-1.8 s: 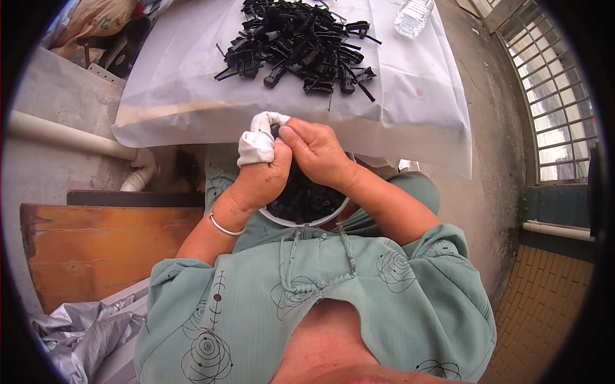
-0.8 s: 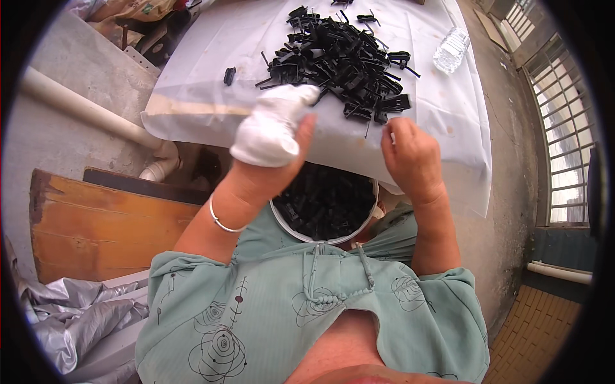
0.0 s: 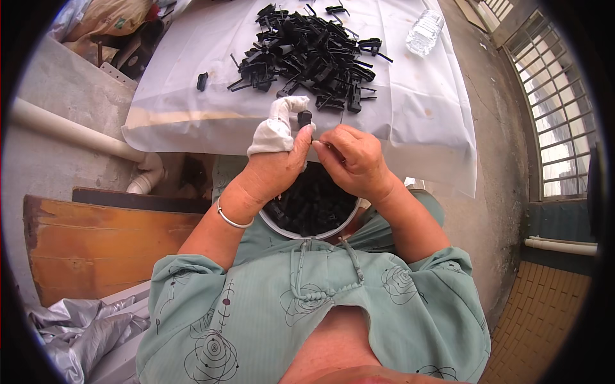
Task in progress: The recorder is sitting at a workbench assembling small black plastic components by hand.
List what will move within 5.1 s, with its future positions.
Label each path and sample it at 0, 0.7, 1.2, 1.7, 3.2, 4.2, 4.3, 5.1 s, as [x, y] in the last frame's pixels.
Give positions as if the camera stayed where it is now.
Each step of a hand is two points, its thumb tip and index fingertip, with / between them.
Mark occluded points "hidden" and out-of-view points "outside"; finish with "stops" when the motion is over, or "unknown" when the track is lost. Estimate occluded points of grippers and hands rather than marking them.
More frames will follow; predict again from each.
small black plastic clip: [305, 120] [316, 129] [313, 129] [318, 128] [191, 85] [199, 70] stops
small black plastic clip: [355, 99] [355, 99] [355, 99] [355, 99] [355, 99] [345, 121] [330, 120] [305, 107]
left hand: [311, 129]/[306, 108] [319, 142]/[316, 119] [314, 140]/[314, 115] [316, 140]/[318, 117] [198, 85]/[193, 64] [329, 132]/[331, 118] [326, 135]/[326, 117] [307, 111]/[311, 92]
right hand: [317, 149]/[322, 143] [320, 131]/[324, 144] [317, 129]/[314, 145] [322, 131]/[317, 143] [351, 105]/[370, 107] [329, 118]/[339, 127] [334, 119]/[340, 133] [329, 131]/[331, 127]

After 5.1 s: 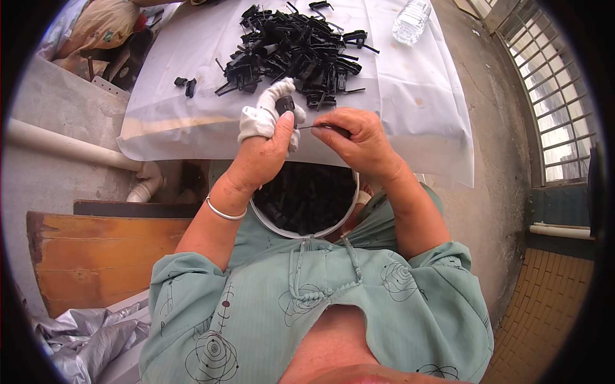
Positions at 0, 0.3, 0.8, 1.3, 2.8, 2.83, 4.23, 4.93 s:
small black plastic clip: [285, 108] [302, 123] [287, 126] [167, 105] stops
small black plastic clip: hidden hidden hidden [354, 81] [311, 117] [311, 119] [306, 138] [298, 130]
left hand: [291, 111]/[294, 91] [304, 131]/[314, 116] [287, 136]/[292, 116] [283, 125]/[285, 111] [313, 127]/[310, 108] [313, 129]/[311, 108] [302, 137]/[316, 121] [299, 138]/[305, 123]
right hand: [315, 129]/[317, 124] [310, 125]/[317, 129] [296, 134]/[305, 145] [372, 87]/[378, 93] [324, 117]/[325, 132] [321, 119]/[322, 134] [308, 133]/[317, 124] [300, 131]/[308, 143]

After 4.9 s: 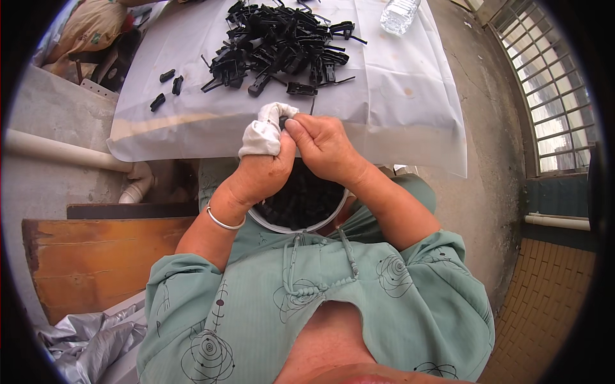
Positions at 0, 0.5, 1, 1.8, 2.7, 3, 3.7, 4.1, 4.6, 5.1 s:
small black plastic clip: [284, 123] [180, 80] [158, 88] stops
small black plastic clip: [301, 89] [301, 89] [295, 124] [295, 113] [267, 105] [289, 118] [198, 98] [161, 93] stops
small black plastic clip: [330, 73] [330, 73] [330, 73] [330, 73] [330, 73] [330, 73] [330, 73] [294, 102] [303, 106] [296, 116]
left hand: [287, 132]/[293, 117] [188, 94]/[182, 73] [294, 113]/[293, 100] [299, 126]/[298, 108] [277, 113]/[279, 96] [294, 128]/[302, 112] [184, 91]/[179, 67] [274, 102]/[284, 100] [298, 117]/[299, 99] [299, 123]/[299, 102]
right hand: [288, 124]/[296, 136] [312, 79]/[329, 82] [307, 112]/[314, 107] [304, 110]/[310, 126] [302, 131]/[303, 125] [296, 123]/[303, 126] [343, 84]/[350, 82] [313, 119]/[313, 111] [299, 120]/[311, 117] [301, 116]/[302, 129]

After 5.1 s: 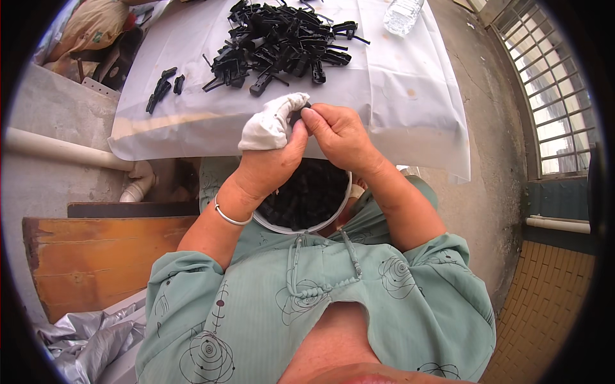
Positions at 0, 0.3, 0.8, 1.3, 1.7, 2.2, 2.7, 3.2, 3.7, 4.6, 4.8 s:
small black plastic clip: [298, 115] [288, 121] [271, 106] [277, 118] [267, 116] [232, 101] [172, 75] stops
small black plastic clip: [260, 84] [260, 84] [260, 84] [260, 84] [260, 84] [260, 84] [259, 90] [259, 100] [252, 112] stops
left hand: [302, 122]/[302, 102] [293, 127]/[293, 108] [278, 112]/[280, 89] [278, 124]/[288, 101] [275, 126]/[284, 109] [233, 110]/[237, 90] [248, 112]/[243, 93] [257, 103]/[261, 91] [260, 119]/[259, 100] [254, 115]/[260, 99] [256, 120]/[264, 106]
right hand: [303, 116]/[305, 128] [294, 117]/[288, 130] [306, 121]/[306, 114] [299, 134]/[302, 135] [286, 117]/[291, 127] [259, 107]/[266, 113] [267, 93]/[267, 89] [250, 114]/[263, 109] [256, 109]/[269, 118] stops

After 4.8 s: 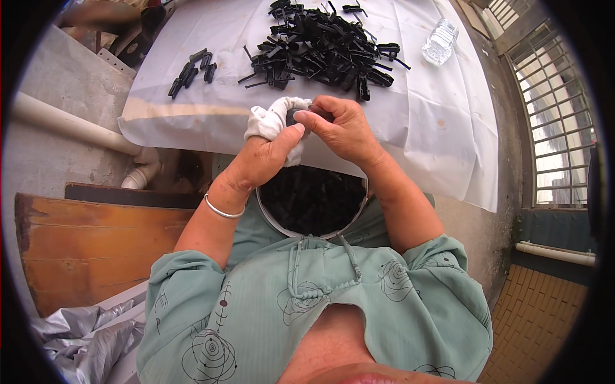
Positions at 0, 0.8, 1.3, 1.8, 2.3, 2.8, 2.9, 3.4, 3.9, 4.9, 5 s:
small black plastic clip: hidden [274, 76] [282, 107] [301, 103] [291, 112] [291, 115] [290, 111] [289, 108] [292, 110] [190, 69] [190, 69]
small black plastic clip: hidden hidden [298, 88] [298, 88] [298, 88] [298, 88] [298, 88] [298, 88] [298, 88] [285, 98] [292, 100]
left hand: [298, 125]/[306, 112] [216, 73]/[211, 52] [278, 101]/[273, 83] [299, 115]/[304, 97] [293, 118]/[298, 97] [293, 123]/[298, 104] [296, 119]/[298, 99] [290, 111]/[298, 92] [296, 120]/[302, 104] [276, 99]/[283, 92] [283, 98]/[286, 88]
right hand: [298, 116]/[305, 122] [280, 92]/[284, 88] [293, 118]/[295, 115] [299, 98]/[305, 106] [295, 109]/[296, 130] [296, 108]/[292, 127] [299, 107]/[295, 125] [303, 118]/[308, 119] [297, 113]/[303, 127] [301, 117]/[301, 108] [301, 124]/[303, 112]

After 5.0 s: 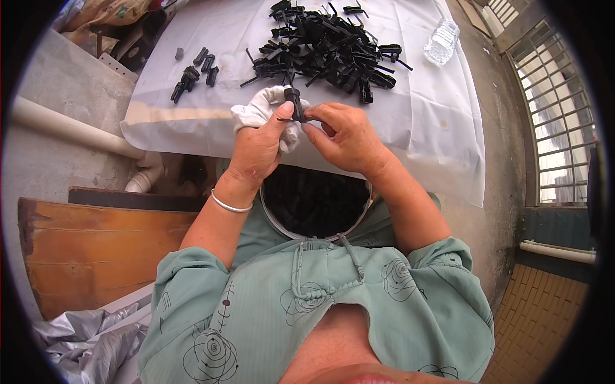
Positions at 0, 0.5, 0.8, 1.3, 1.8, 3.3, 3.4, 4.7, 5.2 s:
small black plastic clip: [294, 104] [311, 116] [301, 119] [284, 105] [300, 116] [231, 56] stops
small black plastic clip: [365, 92] [365, 92] [365, 92] [365, 92] [365, 92] [351, 102] [365, 95] [323, 123] [323, 120]
left hand: [285, 101]/[288, 92] [312, 127]/[313, 111] [304, 124]/[302, 107] [290, 110]/[290, 96] [306, 126]/[313, 110] [337, 94]/[339, 91] [331, 90]/[335, 88] [326, 123]/[325, 114] [325, 123]/[328, 111]
right hand: [304, 128]/[306, 116] [312, 108]/[318, 122] [304, 118]/[309, 131] [310, 128]/[313, 121] [312, 118]/[320, 126] [351, 90]/[350, 102] [365, 83]/[363, 94] [326, 145]/[335, 137] [326, 137]/[343, 134]

